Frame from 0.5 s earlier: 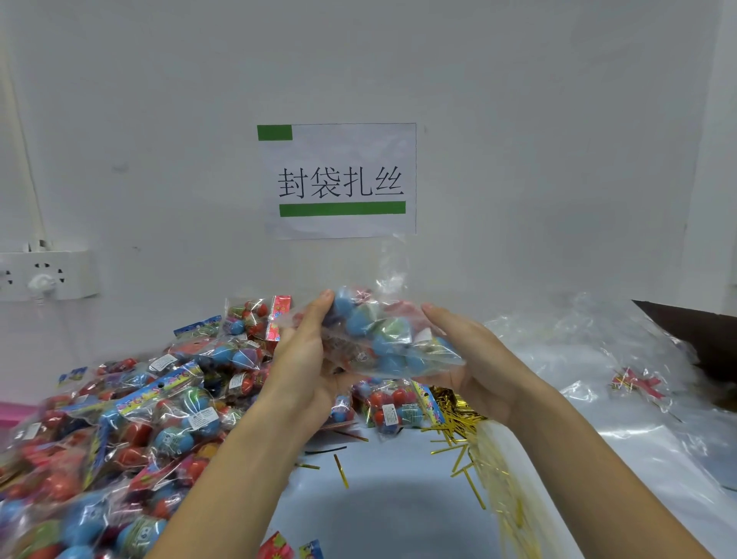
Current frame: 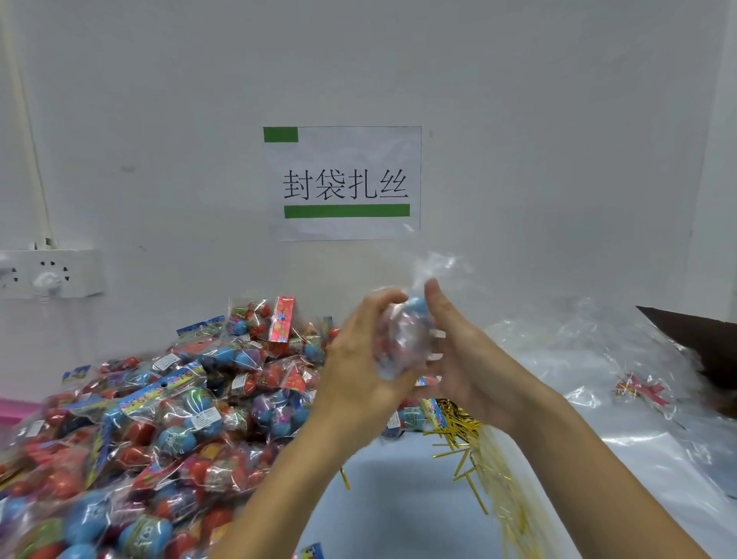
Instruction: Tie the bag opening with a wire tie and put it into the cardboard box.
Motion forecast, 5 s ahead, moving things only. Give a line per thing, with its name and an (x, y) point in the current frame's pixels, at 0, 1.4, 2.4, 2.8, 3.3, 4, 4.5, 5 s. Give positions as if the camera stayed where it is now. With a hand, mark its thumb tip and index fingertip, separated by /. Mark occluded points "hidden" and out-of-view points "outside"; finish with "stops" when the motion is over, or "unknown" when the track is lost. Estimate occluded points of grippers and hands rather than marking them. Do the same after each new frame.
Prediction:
tied clear plastic bag of colorful toy balls: (403, 335) (381, 309) (405, 344) (415, 333) (414, 336) (477, 321) (656, 298) outside
left hand: (428, 361)/(408, 294) (415, 335)/(375, 317) (398, 383)/(383, 298) (360, 310)/(378, 324) (360, 323)/(380, 327) (392, 307)/(392, 311) outside/(616, 551) outside/(597, 526)
right hand: (418, 288)/(383, 323) (395, 341)/(399, 321) (428, 342)/(433, 314) (450, 361)/(465, 316) (461, 313)/(448, 293) (498, 331)/(478, 301) (676, 298)/(655, 288) outside

